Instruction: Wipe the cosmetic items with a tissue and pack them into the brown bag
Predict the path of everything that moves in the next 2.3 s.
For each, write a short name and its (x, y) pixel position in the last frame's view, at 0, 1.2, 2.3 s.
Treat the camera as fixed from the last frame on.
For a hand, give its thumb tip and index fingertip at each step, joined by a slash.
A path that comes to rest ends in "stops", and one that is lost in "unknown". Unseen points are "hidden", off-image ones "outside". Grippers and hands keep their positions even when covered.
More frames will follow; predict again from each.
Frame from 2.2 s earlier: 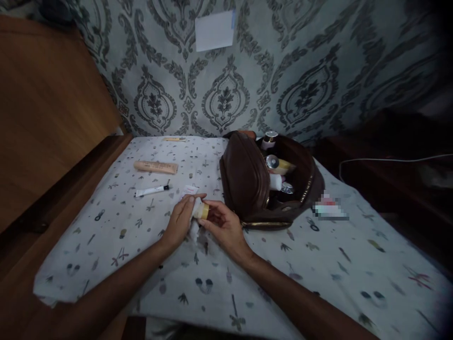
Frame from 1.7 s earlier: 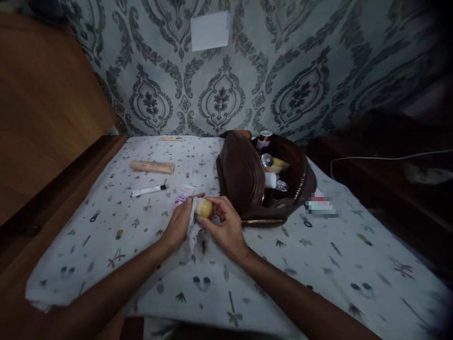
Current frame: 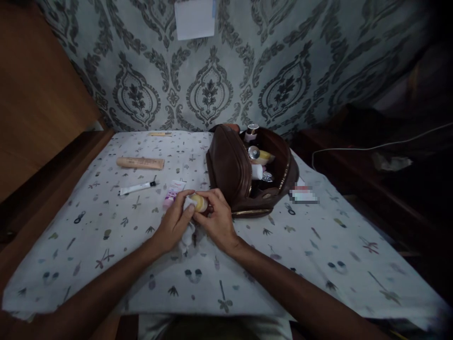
white tissue: (188, 225) (180, 229) (175, 225)
dark bottle with yellow cap: (200, 204) (191, 212) (194, 204)
left hand: (193, 203)/(195, 193) (185, 198)/(195, 197) (188, 199)/(192, 197)
right hand: (193, 208)/(192, 196) (192, 215)/(184, 206) (193, 203)/(189, 192)

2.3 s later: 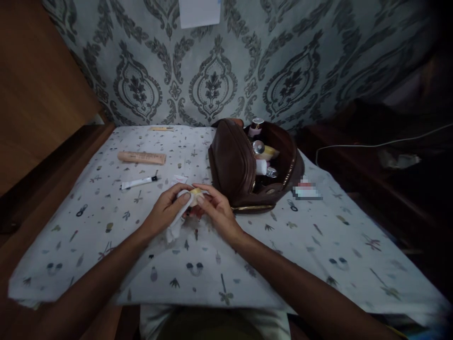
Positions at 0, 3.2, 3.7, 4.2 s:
white tissue: (177, 219) hidden hidden (200, 207)
dark bottle with yellow cap: (196, 198) (245, 133) stops
right hand: (196, 197)/(191, 187) (252, 113)/(252, 121) (262, 116)/(254, 120) (262, 119)/(252, 121)

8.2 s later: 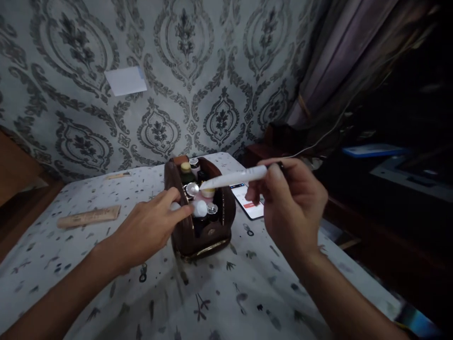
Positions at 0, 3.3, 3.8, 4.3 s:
slim white tube with black cap: (237, 177) (213, 175) hidden hidden
right hand: (265, 167)/(258, 169) (214, 170)/(213, 171) (215, 171)/(215, 172) (213, 174)/(211, 173)

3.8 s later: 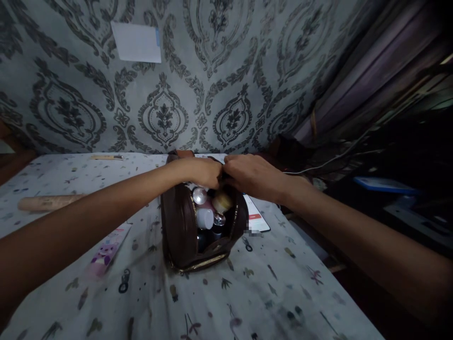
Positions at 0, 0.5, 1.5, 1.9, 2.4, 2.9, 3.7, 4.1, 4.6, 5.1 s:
white tissue: hidden hidden (137, 207) (120, 222) (115, 238) (87, 244) (44, 252) (55, 265) (70, 284) (90, 307)
pink and white tube: (108, 249) (108, 249) (108, 249) (108, 249) (108, 249) (108, 249) (108, 249) (108, 249) (100, 251) (113, 307)
small jar with yellow lid: (222, 202) (222, 202) hidden hidden (210, 196) stops
left hand: (214, 186)/(212, 187) (211, 172)/(210, 172) (151, 204)/(159, 206) (140, 218)/(147, 219) (130, 234)/(139, 235) (113, 239)/(124, 237) (66, 220)/(78, 217) (59, 204)/(67, 194) (94, 270)/(102, 244) (100, 316)/(115, 286)
right hand: (229, 175)/(227, 176) (227, 178)/(222, 176) (208, 200)/(207, 192) (201, 204)/(204, 202) (206, 205)/(199, 195) (211, 204)/(201, 193) (206, 199)/(207, 194) (149, 273)/(146, 267) (101, 287)/(115, 257) (109, 305)/(102, 279)

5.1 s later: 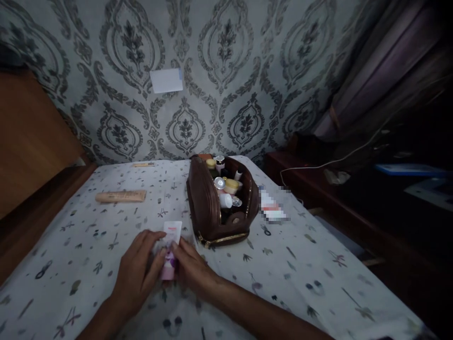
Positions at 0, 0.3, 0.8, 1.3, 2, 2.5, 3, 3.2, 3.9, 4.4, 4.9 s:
white tissue: (159, 246) (161, 242) (146, 249) (150, 246) (176, 228) (195, 215) hidden hidden hidden hidden hidden
pink and white tube: (170, 250) (164, 276) (159, 267) (162, 285) (173, 265) (238, 250) (323, 192) (294, 169) (247, 155) (229, 148) (230, 156)
left hand: (165, 250)/(170, 237) (166, 236)/(170, 235) (153, 222)/(155, 225) (157, 217)/(159, 232) unknown
right hand: (171, 242)/(159, 238) (156, 268)/(155, 270) (161, 276)/(156, 272) (169, 272)/(151, 285) (181, 271)/(167, 263) (251, 252)/(239, 239) (341, 185)/(331, 184) (313, 159)/(305, 160) (237, 145)/(236, 145) (224, 142)/(226, 138) (221, 138)/(220, 142)

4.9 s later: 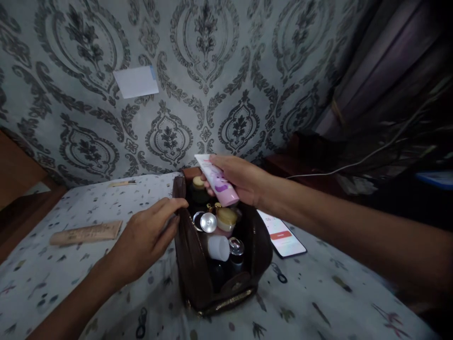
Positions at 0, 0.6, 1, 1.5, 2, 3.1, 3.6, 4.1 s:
pink and white tube: (217, 180) (215, 192) (204, 193) hidden hidden (194, 208) stops
left hand: (178, 217)/(189, 208) (177, 218)/(189, 208) (178, 217)/(190, 208) (177, 219)/(190, 207) (180, 222)/(191, 205) (168, 239)/(176, 227) (164, 247)/(173, 237) (159, 253)/(169, 246)
right hand: (202, 157)/(201, 164) (200, 202)/(195, 202) (189, 200)/(190, 202) (192, 197)/(188, 194) (203, 200)/(199, 203) (241, 194)/(233, 195) (239, 192)/(236, 193) (245, 217)/(244, 220)

